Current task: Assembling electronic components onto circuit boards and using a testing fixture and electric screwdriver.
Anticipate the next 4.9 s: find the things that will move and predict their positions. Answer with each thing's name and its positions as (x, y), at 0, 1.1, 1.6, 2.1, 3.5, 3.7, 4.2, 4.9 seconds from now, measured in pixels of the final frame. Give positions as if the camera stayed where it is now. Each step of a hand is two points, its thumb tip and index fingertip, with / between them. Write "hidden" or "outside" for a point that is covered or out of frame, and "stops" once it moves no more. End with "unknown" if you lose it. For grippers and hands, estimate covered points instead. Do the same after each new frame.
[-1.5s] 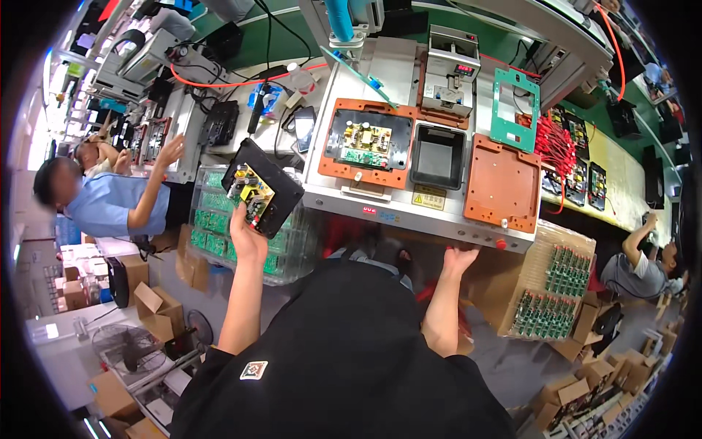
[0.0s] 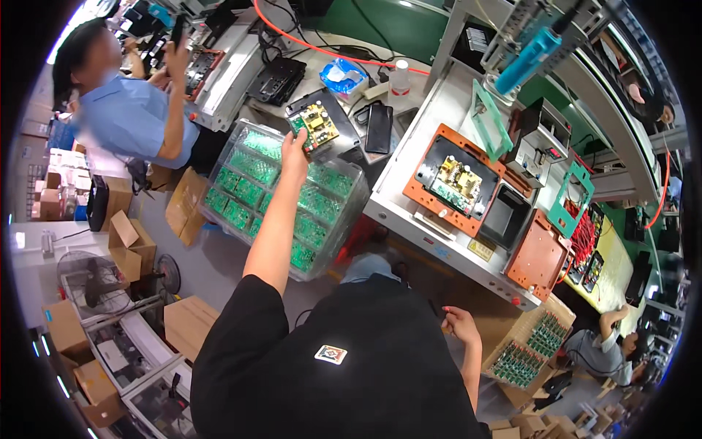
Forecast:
black plastic housing with circuit board: (321, 124) (554, 284) (572, 299) (596, 293) (488, 249) (477, 250) (502, 268) (542, 260)
short red wire with connector: hidden (535, 317) (522, 325) (534, 312) (521, 260) (523, 261) (518, 249) (522, 297)
left hand: (305, 127)/(307, 126) (388, 245)/(375, 245) (411, 252)/(396, 258) (416, 244)/(403, 250) (481, 276)/(483, 247) (474, 275)/(474, 246) (488, 279)/(499, 258) (499, 286)/(499, 256)
right hand: (448, 315)/(443, 310) (535, 308)/(530, 300) (535, 315)/(529, 317) (546, 304)/(544, 303) (529, 262)/(522, 259) (532, 260)/(517, 272) (529, 250)/(516, 261) (534, 270)/(531, 254)

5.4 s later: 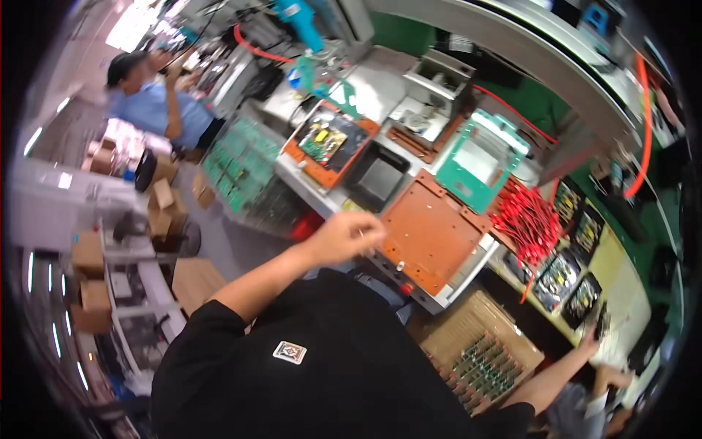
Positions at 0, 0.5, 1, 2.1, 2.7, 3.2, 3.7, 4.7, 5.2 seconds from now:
black plastic housing with circuit board: (602, 320) (584, 310) stops
green hinged fixture lid with blue knob: (327, 85) (327, 85) (327, 85) (327, 85) (333, 76) (347, 79) (348, 82) (319, 87) (306, 86)
left hand: (365, 237)/(367, 239) (296, 185)/(280, 165) (320, 196)/(318, 188) (327, 189)/(328, 175) (382, 60)/(383, 43) (379, 71)/(381, 63) (384, 80)/(391, 68) (370, 90)/(375, 79) (326, 62)/(333, 49)
right hand: (599, 332)/(601, 323) (585, 308)/(589, 300) (490, 353)/(496, 346) (476, 295)/(478, 282) (430, 129)/(445, 113) (409, 116)/(413, 103) (415, 130)/(419, 112) (453, 209)/(451, 205) (422, 313)/(420, 313)

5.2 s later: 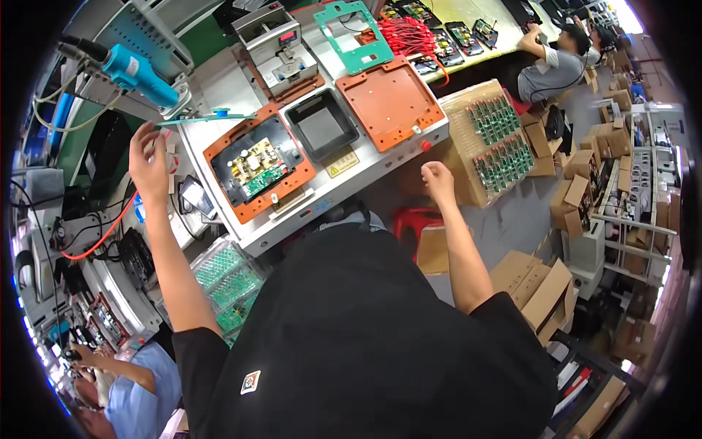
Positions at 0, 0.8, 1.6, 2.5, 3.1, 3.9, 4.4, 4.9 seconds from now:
green hinged fixture lid with blue knob: (206, 117) (206, 117) (206, 117) (206, 117) (206, 117) (187, 106) (196, 93) (227, 80)
left hand: (162, 138)/(154, 126) (204, 236)/(207, 235) (205, 227)/(206, 225) (205, 215)/(209, 207) (241, 196)/(243, 190) (200, 361)/(207, 329) (240, 175)/(239, 170) (257, 149)/(252, 146)
right hand: (425, 165)/(424, 168) (394, 141)/(387, 153) (405, 153)/(398, 154) (386, 141)/(381, 135) (409, 151)/(404, 154) (312, 42)/(295, 39) (279, 66)/(269, 64) (280, 57)/(270, 51)

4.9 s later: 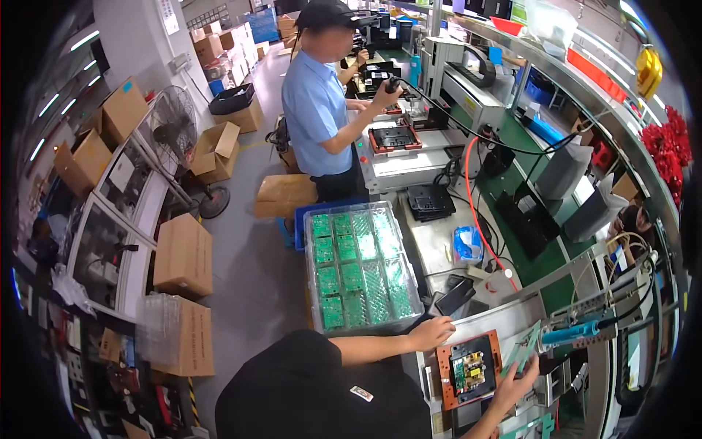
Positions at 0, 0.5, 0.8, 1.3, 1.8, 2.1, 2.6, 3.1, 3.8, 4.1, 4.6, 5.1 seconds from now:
left hand: (449, 336)/(451, 331) (437, 333)/(437, 331) (436, 324)/(438, 323) (429, 333)/(431, 332) (436, 354)/(439, 351) (434, 371)/(440, 365) (431, 378)/(440, 371) (433, 377)/(442, 370) (437, 382)/(446, 375) (437, 380)/(448, 374) (437, 378)/(441, 376) (436, 375)/(441, 374)
right hand: (515, 368)/(522, 361) (448, 378)/(478, 366) (448, 375)/(482, 361) (448, 376)/(472, 370) (456, 401)/(480, 391) (457, 424)/(484, 412) (456, 431)/(486, 423) (458, 431)/(488, 423) (468, 437)/(498, 431) outside/(497, 433) outside/(494, 434) (463, 436)/(494, 434)

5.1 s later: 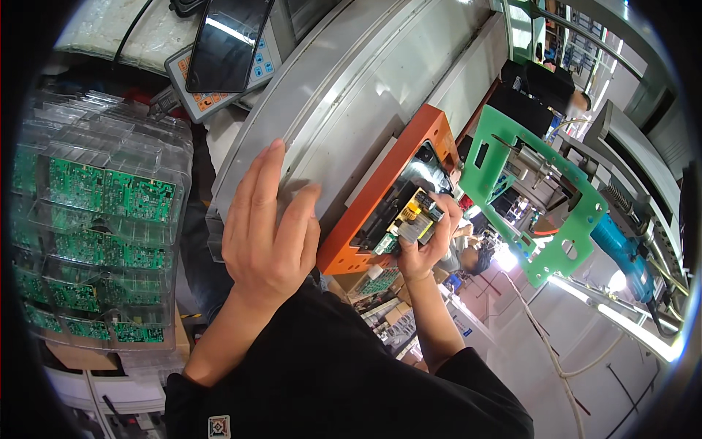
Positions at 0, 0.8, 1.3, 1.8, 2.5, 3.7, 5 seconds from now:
left hand: (299, 199)/(304, 187) (212, 127)/(217, 116) (144, 113)/(132, 91) (118, 130)/(105, 107) (116, 112)/(106, 92) outside (242, 225)/(244, 224)
right hand: (398, 233)/(429, 195) (317, 169)/(350, 138) (363, 197)/(362, 190) (352, 199)/(352, 197) (356, 187)/(356, 182) (437, 165)/(440, 155) unknown

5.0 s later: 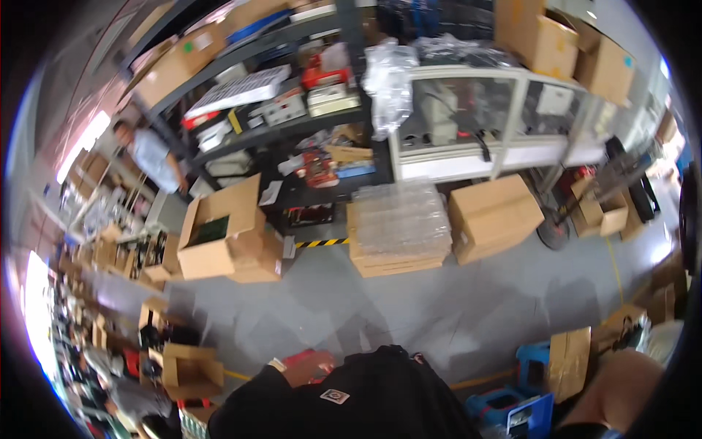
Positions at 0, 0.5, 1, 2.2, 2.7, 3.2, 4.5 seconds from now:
left hand: (324, 381)/(320, 379) (394, 301)/(391, 300) (395, 299)/(390, 298) (566, 271)/(561, 272) (577, 268)/(573, 273) (600, 241)/(597, 243) (640, 198)/(640, 200)

